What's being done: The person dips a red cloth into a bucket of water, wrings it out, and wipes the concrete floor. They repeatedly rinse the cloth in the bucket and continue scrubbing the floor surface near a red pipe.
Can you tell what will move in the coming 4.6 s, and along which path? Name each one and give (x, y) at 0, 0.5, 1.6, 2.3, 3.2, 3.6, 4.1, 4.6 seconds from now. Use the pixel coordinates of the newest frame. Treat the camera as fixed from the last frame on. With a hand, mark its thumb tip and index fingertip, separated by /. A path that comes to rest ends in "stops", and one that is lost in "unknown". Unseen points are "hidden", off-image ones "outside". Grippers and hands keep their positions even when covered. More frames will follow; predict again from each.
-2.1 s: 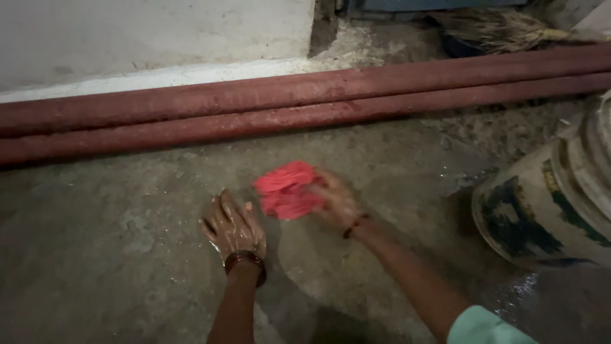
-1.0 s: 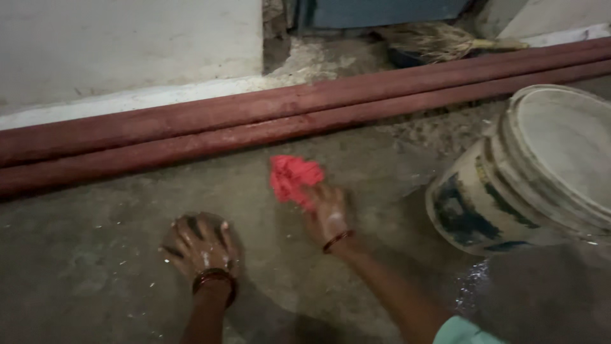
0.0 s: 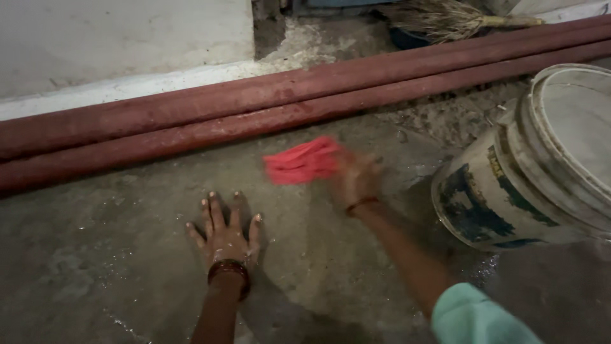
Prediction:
red cloth: (303, 161) (334, 179) (317, 180) (265, 200) (280, 163) (327, 179) (262, 157) (164, 242)
left hand: (256, 217)/(233, 192) (256, 219)/(233, 193) (234, 222)/(210, 199) (224, 227)/(202, 202) (228, 227)/(198, 208) (233, 225)/(215, 201) (222, 216)/(203, 195) (135, 245)/(110, 236)
right hand: (335, 177)/(342, 157) (329, 206)/(327, 190) (339, 190)/(333, 172) (285, 221)/(276, 207) (283, 193)/(268, 180) (349, 188)/(344, 177) (248, 186)/(237, 172) (221, 265)/(195, 273)

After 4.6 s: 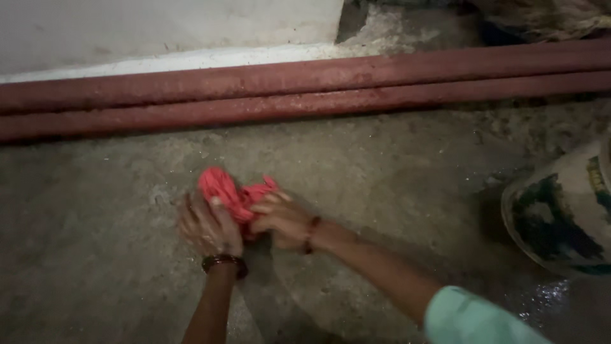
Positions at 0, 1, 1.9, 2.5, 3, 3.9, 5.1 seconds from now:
red cloth: (236, 200) (420, 146) (422, 164) (278, 173) (404, 181) outside hidden
left hand: (216, 197)/(196, 186) (289, 196)/(277, 174) (290, 193)/(272, 179) (280, 190)/(252, 166) (298, 199)/(278, 182) outside outside
right hand: (280, 230)/(257, 231) (386, 161)/(407, 139) (419, 180)/(430, 160) (288, 208)/(282, 191) (409, 193)/(414, 165) outside outside

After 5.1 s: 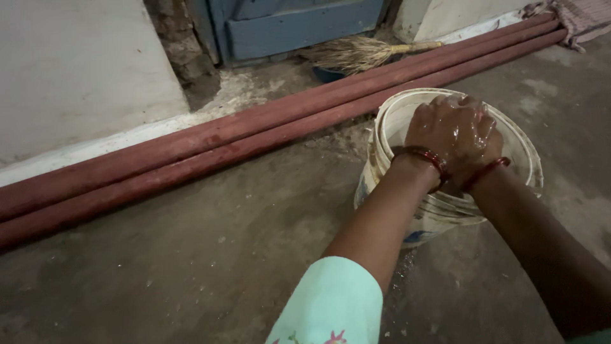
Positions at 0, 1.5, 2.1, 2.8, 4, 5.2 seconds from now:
red cloth: hidden (174, 277) (99, 255) (151, 250) (198, 216) (285, 202)
left hand: (489, 127)/(476, 111) (110, 278)/(105, 280) (26, 293)/(63, 282) (47, 303)/(38, 300) (131, 277)/(110, 263) (135, 274)/(111, 265)
right hand: (446, 124)/(450, 118) (189, 295)/(179, 264) (107, 264)/(88, 247) (181, 261)/(161, 245) (203, 228)/(214, 205) (289, 228)/(294, 212)

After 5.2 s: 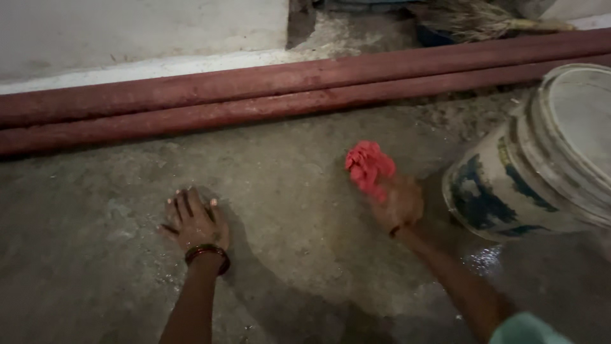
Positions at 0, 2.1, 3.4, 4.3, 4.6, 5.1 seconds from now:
red cloth: (369, 168) (301, 175) (311, 151) (232, 168) (385, 134) (216, 197)
left hand: (213, 202)/(190, 188) (169, 205)/(144, 196) (187, 200)/(159, 186) (201, 194)/(177, 184) (208, 201)/(194, 189) (195, 196)/(182, 183)
right hand: (369, 196)/(377, 180) (320, 193)/(313, 189) (325, 129)/(334, 123) (246, 190)/(230, 176) (368, 149)/(370, 130) (234, 230)/(212, 207)

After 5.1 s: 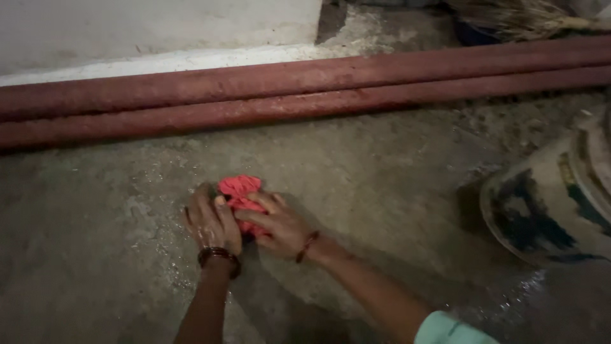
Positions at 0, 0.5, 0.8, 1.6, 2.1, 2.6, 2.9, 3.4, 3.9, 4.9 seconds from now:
red cloth: (243, 201) (396, 174) (379, 163) (369, 145) outside outside outside outside (603, 64) (436, 37)
left hand: (220, 199)/(206, 184) (269, 198)/(245, 179) (287, 193)/(264, 173) (329, 182)/(355, 168) outside outside outside outside outside/(582, 9) outside/(342, 7)
right hand: (259, 236)/(238, 212) (431, 159)/(438, 146) (378, 173)/(391, 151) (376, 118)/(373, 114) outside outside outside outside outside outside

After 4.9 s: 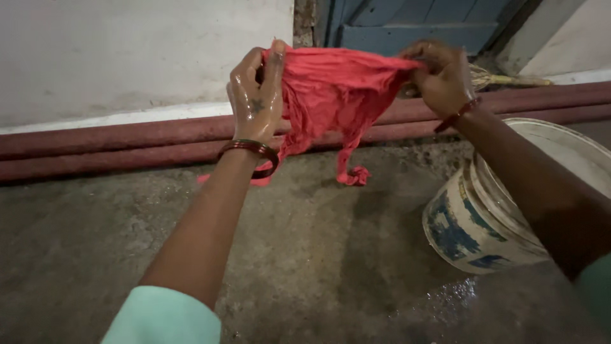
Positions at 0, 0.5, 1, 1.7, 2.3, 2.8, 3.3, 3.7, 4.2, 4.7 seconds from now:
red cloth: (334, 97) (344, 196) (331, 188) (389, 177) (296, 186) (313, 229) (256, 192) (274, 171) (276, 209) (241, 182)
left hand: (282, 53)/(274, 84) (267, 200)/(258, 196) (246, 201)/(235, 180) (255, 202)/(236, 187) (246, 201)/(232, 189) (180, 218)/(167, 206) (169, 221)/(162, 209) (171, 220)/(157, 210) (171, 220)/(159, 210) (161, 212)/(149, 207)
right hand: (405, 70)/(399, 64) (355, 214)/(362, 201) (295, 172)/(317, 153) (384, 181)/(387, 171) (261, 211)/(266, 188) (284, 290)/(285, 261) (241, 182)/(247, 165) (282, 142)/(278, 142) (278, 227)/(275, 196) (212, 167)/(211, 164)

